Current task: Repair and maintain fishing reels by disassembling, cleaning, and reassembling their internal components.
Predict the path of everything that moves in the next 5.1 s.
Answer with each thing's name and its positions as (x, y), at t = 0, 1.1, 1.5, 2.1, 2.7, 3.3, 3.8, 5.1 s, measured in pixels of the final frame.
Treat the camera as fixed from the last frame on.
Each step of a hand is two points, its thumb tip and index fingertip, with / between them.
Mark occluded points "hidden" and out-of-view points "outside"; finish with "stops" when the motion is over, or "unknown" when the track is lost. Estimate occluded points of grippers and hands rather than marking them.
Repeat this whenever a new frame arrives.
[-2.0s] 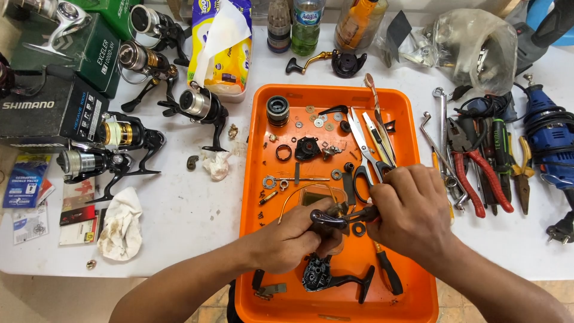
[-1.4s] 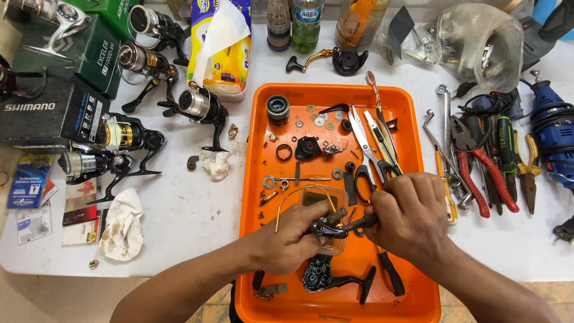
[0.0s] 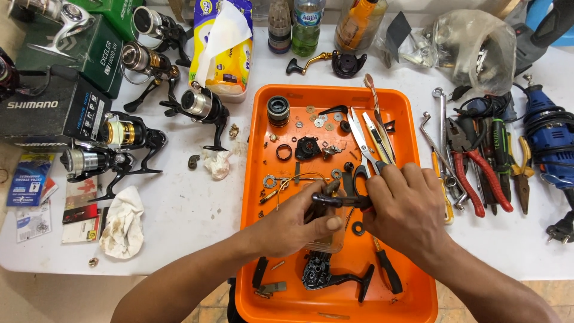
black reel bail arm with gold wire: (323, 199) (383, 122) (375, 122) (353, 135) (321, 158) (330, 186) (333, 177) (348, 175)
black slip-joint pliers: (325, 193) (325, 193) (285, 152) (294, 205) (290, 258) stops
red and black needle-nose pliers: (361, 202) (407, 150) (395, 150) (380, 164) (362, 180) (361, 195) (355, 189) (361, 173)
left hand: (337, 222)/(339, 208) (325, 208)/(320, 207) (289, 170)/(282, 164) (287, 217)/(284, 203) (286, 174)/(326, 154) (338, 196)/(342, 189) (333, 173)/(333, 170) (332, 173)/(336, 169)
right hand: (377, 194)/(381, 193) (409, 176)/(414, 166) (399, 179)/(400, 170) (391, 192)/(382, 185) (368, 195)/(376, 196) (364, 204)/(356, 202) (363, 208)/(356, 203) (362, 183)/(356, 174)

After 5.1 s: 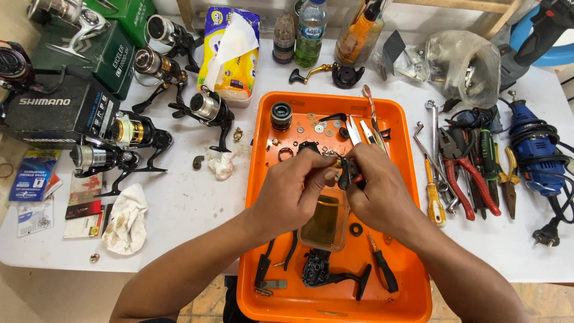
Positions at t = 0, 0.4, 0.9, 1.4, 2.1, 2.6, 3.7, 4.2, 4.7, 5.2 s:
black reel bail arm with gold wire: (343, 174) (345, 183) (346, 191) (346, 192) (347, 194) (353, 199) (352, 193) (350, 222) (346, 239) (349, 249)
red and black needle-nose pliers: (356, 174) (356, 180) (359, 186) (358, 188) (362, 188) (368, 194) (366, 192) (372, 206) (374, 219) (374, 233)
left hand: (330, 170)/(333, 167) (334, 174)/(346, 168) (334, 176)/(351, 188) (333, 186)/(346, 170) (337, 179)/(351, 197) (343, 186)/(355, 191) (341, 184)/(354, 194) (343, 203)/(366, 215) (348, 217)/(356, 236) (351, 228)/(363, 246)
right hand: (356, 184)/(351, 175) (352, 187)/(346, 176) (357, 185)/(351, 179) (355, 192)/(350, 188) (366, 186)/(357, 184) (370, 189)/(359, 189) (370, 194)/(362, 194) (383, 198)/(375, 198) (386, 199)/(383, 202) (382, 209)/(381, 213)

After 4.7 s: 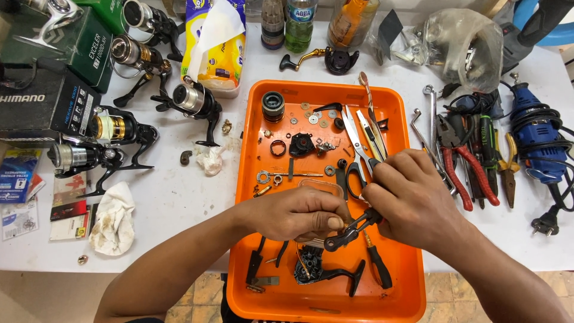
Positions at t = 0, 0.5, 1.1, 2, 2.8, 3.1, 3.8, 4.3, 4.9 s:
black reel bail arm with gold wire: (339, 240) (342, 249) (344, 229) (349, 198) (350, 195) (347, 195) (347, 193) (344, 198) (315, 161)
red and black needle-nose pliers: (370, 217) (370, 231) (373, 219) (359, 203) (360, 199) (360, 196) (358, 196) (361, 195) (399, 145)
left hand: (341, 218)/(350, 237) (345, 228)/(357, 246) (346, 209)/(367, 226) (341, 193)/(343, 172) (333, 192)/(349, 179) (334, 186)/(348, 186) (328, 188)/(343, 179) (334, 187)/(348, 190) (317, 162)/(332, 185)
right hand: (382, 196)/(379, 198) (377, 206)/(377, 210) (387, 214)/(377, 208) (346, 220)/(345, 201) (354, 205)/(351, 200) (358, 201)/(351, 193) (356, 203)/(351, 202) (358, 194)/(352, 193) (393, 158)/(397, 147)

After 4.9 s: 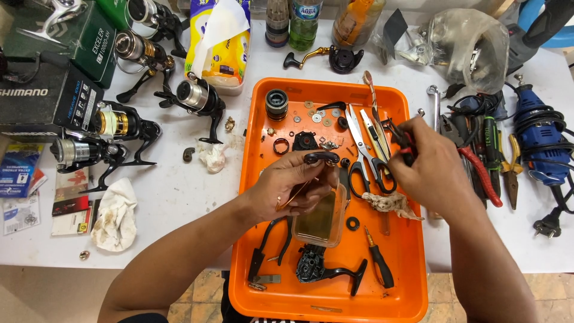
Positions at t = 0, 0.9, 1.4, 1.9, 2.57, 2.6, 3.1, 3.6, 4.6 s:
black reel bail arm with gold wire: (319, 160) (324, 158) (314, 148) (314, 151) (328, 165) (328, 166) (328, 182) (330, 190) (307, 142)
red and black needle-nose pliers: (404, 145) (404, 132) (407, 126) (392, 91) (392, 95) (393, 96) (394, 97) (402, 100) (402, 100)
left hand: (322, 161)/(336, 185) (319, 160)/(339, 166) (317, 153)/(334, 161) (319, 159)/(337, 166) (327, 170)/(339, 176) (328, 171)/(340, 177) (329, 181)/(343, 178) (328, 185)/(344, 188) (314, 147)/(333, 142)
right hand: (397, 158)/(401, 147) (396, 141)/(410, 123) (394, 139)/(410, 123) (391, 103)/(410, 92) (387, 110)/(409, 90) (387, 110)/(409, 90) (387, 112)/(409, 90) (389, 111)/(417, 83) (367, 191)/(363, 184)

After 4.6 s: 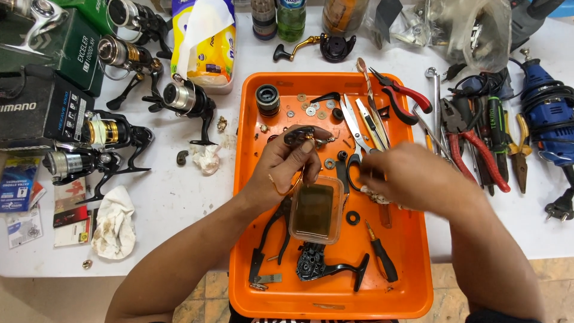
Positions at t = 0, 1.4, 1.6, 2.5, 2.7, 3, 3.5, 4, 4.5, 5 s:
black reel bail arm with gold wire: (301, 137) (334, 173) (336, 174) (336, 173) (337, 175) (339, 175) (334, 167) (334, 174) (335, 186) (333, 188)
small black and orange screwdriver: (380, 253) (376, 180) (379, 182) (361, 178) (360, 179) (357, 178) (359, 175) (364, 177) (378, 184) (378, 185)
left hand: (308, 143)/(327, 136) (335, 173)/(351, 173) (336, 172)/(351, 174) (334, 172)/(347, 175) (334, 172)/(351, 170) (331, 173)/(344, 165) (328, 164)/(343, 161) (338, 172)/(350, 165) (334, 180)/(347, 166) (325, 187)/(342, 175)
right hand: (367, 184)/(364, 176) (363, 180)/(356, 173) (361, 178)/(353, 172) (360, 176)/(351, 174) (359, 176)/(349, 175) (353, 179)/(350, 173) (347, 170)/(347, 167) (358, 178)/(353, 169) (362, 186)/(355, 177) (362, 185)/(353, 180)

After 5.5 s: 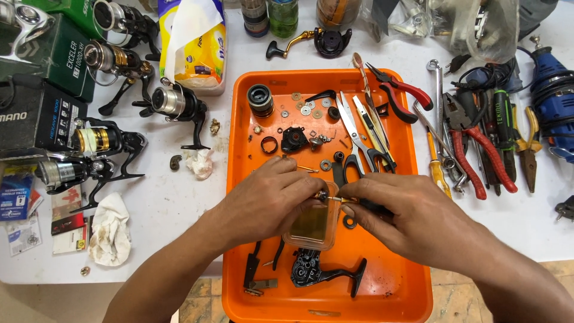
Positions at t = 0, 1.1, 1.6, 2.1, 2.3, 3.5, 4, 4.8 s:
black reel bail arm with gold wire: (321, 195) (325, 198) (321, 197) (324, 202) (324, 198) (307, 204) (310, 215) (310, 212)
small black and orange screwdriver: (364, 204) (341, 209) (333, 207) (352, 213) (336, 207) (347, 217) (353, 223) (335, 216)
left hand: (317, 200)/(320, 190) (319, 209)/(321, 193) (308, 198)/(319, 192) (319, 209)/(320, 198) (314, 201)/(321, 194) (301, 208)/(320, 198) (302, 219)/(320, 212) (304, 213)/(324, 207)
right hand: (349, 211)/(340, 193) (337, 215)/(333, 197) (348, 201)/(338, 190) (341, 216)/(330, 204) (343, 210)/(340, 190) (338, 220)/(329, 200) (336, 229)/(331, 215) (346, 223)/(336, 210)

